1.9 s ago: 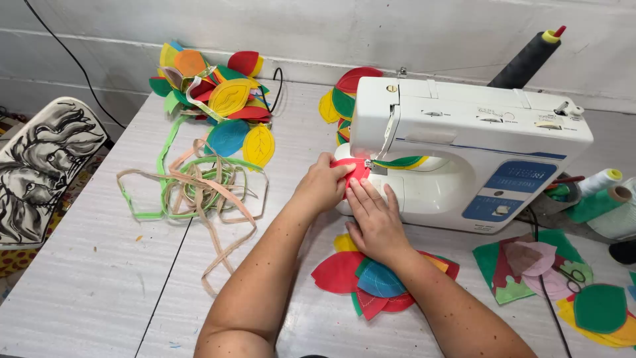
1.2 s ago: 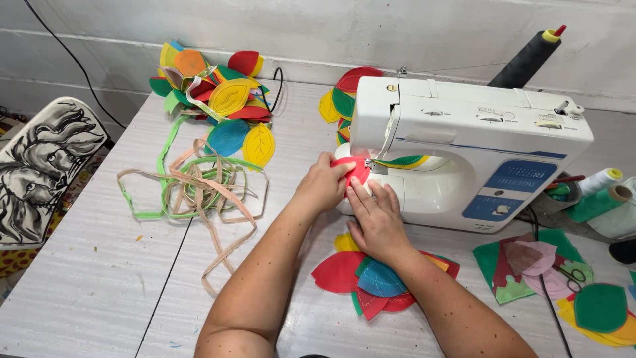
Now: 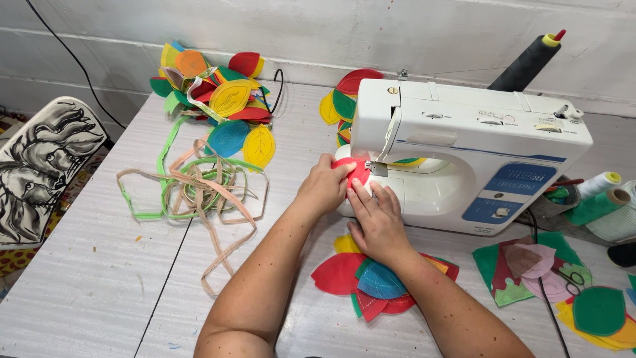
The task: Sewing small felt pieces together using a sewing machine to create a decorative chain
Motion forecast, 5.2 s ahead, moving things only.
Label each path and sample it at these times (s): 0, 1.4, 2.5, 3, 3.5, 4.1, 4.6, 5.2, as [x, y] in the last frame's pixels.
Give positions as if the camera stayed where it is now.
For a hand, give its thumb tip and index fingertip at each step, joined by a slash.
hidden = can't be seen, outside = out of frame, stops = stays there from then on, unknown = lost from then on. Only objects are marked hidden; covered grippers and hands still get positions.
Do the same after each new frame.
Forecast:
red felt leaf: [355, 172] [356, 171] [356, 170] [356, 171] [353, 177] [384, 182] [378, 174] [381, 172]
green felt leaf: [404, 161] hidden hidden hidden hidden [337, 143] [327, 164] [329, 168]
yellow felt leaf with red backing: [412, 164] hidden hidden hidden hidden [323, 145] [317, 176] [319, 179]
left hand: [346, 180]/[351, 170] [347, 180]/[352, 168] [349, 179]/[352, 167] [349, 178]/[348, 170] [339, 177]/[344, 173] [386, 209]/[383, 206] [401, 234]/[389, 191] [402, 240]/[397, 191]
right hand: [350, 223]/[349, 191] [351, 223]/[350, 189] [352, 221]/[352, 189] [351, 222]/[352, 190] [418, 141]/[409, 126] [409, 133]/[400, 125] [398, 137]/[391, 135] [396, 162]/[393, 163]

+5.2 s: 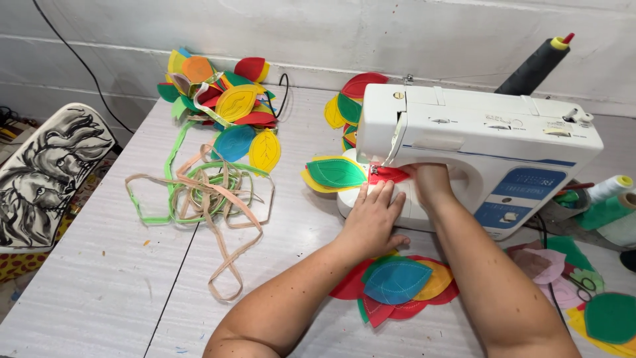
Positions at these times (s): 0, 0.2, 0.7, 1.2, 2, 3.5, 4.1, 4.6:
left hand: [409, 244]/[403, 195] [408, 241]/[402, 199] [394, 232]/[376, 204] [390, 228]/[375, 205] [390, 228]/[374, 205] [400, 232]/[382, 205] stops
right hand: [402, 165]/[399, 167] [395, 179]/[393, 173] [394, 177]/[394, 170] [394, 177]/[395, 169] [391, 176]/[396, 169] [395, 178]/[398, 167] stops

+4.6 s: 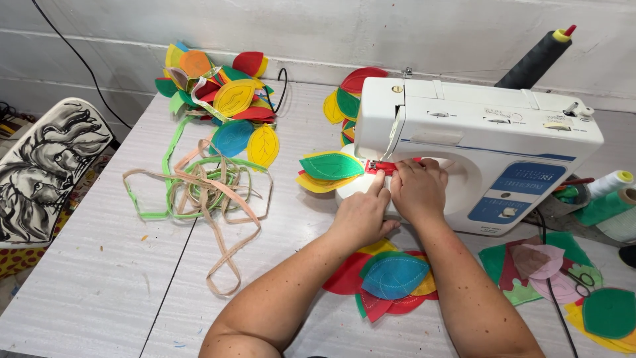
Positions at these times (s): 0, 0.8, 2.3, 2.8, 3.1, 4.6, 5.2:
red felt leaf: [385, 167] [385, 167] [391, 167] [391, 167] [392, 167] [386, 168] [386, 189]
green felt leaf: [332, 166] [334, 155] [344, 145] [344, 145] [344, 145] [344, 145] [339, 143]
yellow felt leaf with red backing: [323, 183] [326, 179] [327, 177] [327, 177] [327, 177] [327, 177] [331, 172]
left hand: [397, 226]/[382, 201] [397, 225]/[382, 201] [400, 217]/[389, 193] [400, 218]/[389, 192] [400, 218]/[389, 194] [400, 218]/[393, 193] [410, 225]/[386, 190]
right hand: [396, 173]/[399, 164] [397, 173]/[400, 165] [579, 136]/[586, 123] [592, 126]/[592, 114] [576, 139]/[573, 122] [406, 154]/[398, 153] [403, 201]/[394, 189]

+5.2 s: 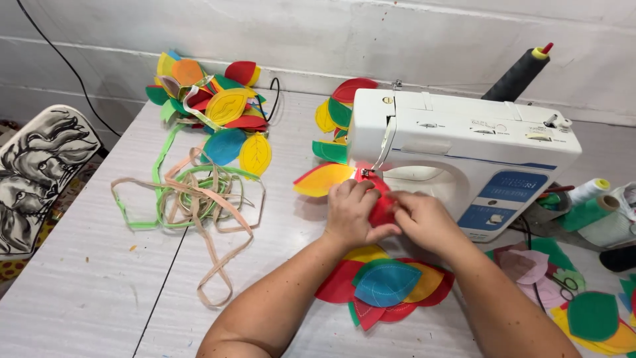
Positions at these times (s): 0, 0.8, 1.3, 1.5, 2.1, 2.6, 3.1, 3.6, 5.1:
red felt leaf: [378, 197] [363, 199] [363, 199] [361, 199] [362, 199] stops
green felt leaf: [331, 151] [341, 142] [341, 142] [341, 142] [341, 142] [341, 142] [341, 142] [341, 142] hidden
yellow felt leaf with red backing: [323, 180] [323, 168] [325, 165] [324, 164] [325, 164] [325, 163] stops
left hand: [401, 232]/[377, 198] [358, 215]/[351, 200] [359, 212]/[351, 199] [358, 211]/[351, 199] [356, 208]/[352, 196] [357, 207]/[353, 196] [358, 207]/[353, 195] [360, 206]/[354, 194] [356, 196]/[356, 192]
right hand: [394, 209]/[385, 196] [392, 165]/[387, 159] [383, 202]/[378, 185] [371, 209]/[365, 193] [371, 209]/[367, 192] [371, 208]/[369, 190] [370, 208]/[370, 189] [370, 208]/[370, 189] [374, 210]/[373, 196]

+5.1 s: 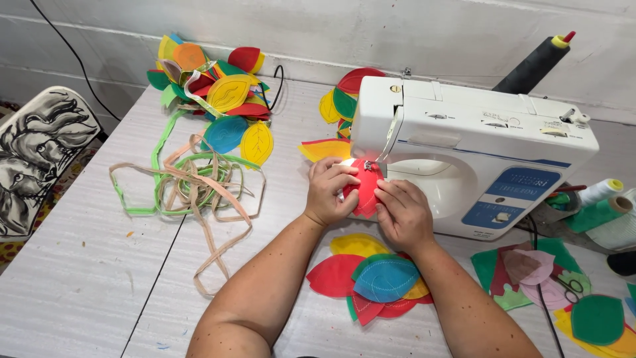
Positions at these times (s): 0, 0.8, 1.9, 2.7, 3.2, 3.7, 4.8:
yellow felt leaf with red backing: [326, 150] [327, 150] [327, 149] [327, 149] [327, 148] [339, 140] hidden

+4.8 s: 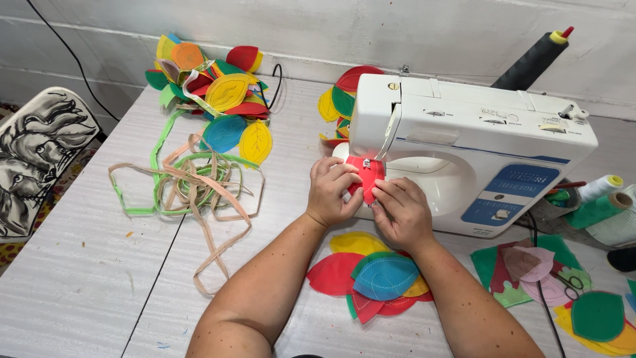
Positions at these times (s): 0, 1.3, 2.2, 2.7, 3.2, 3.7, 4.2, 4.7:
left hand: [363, 187]/[358, 185] [369, 203]/[362, 187] stops

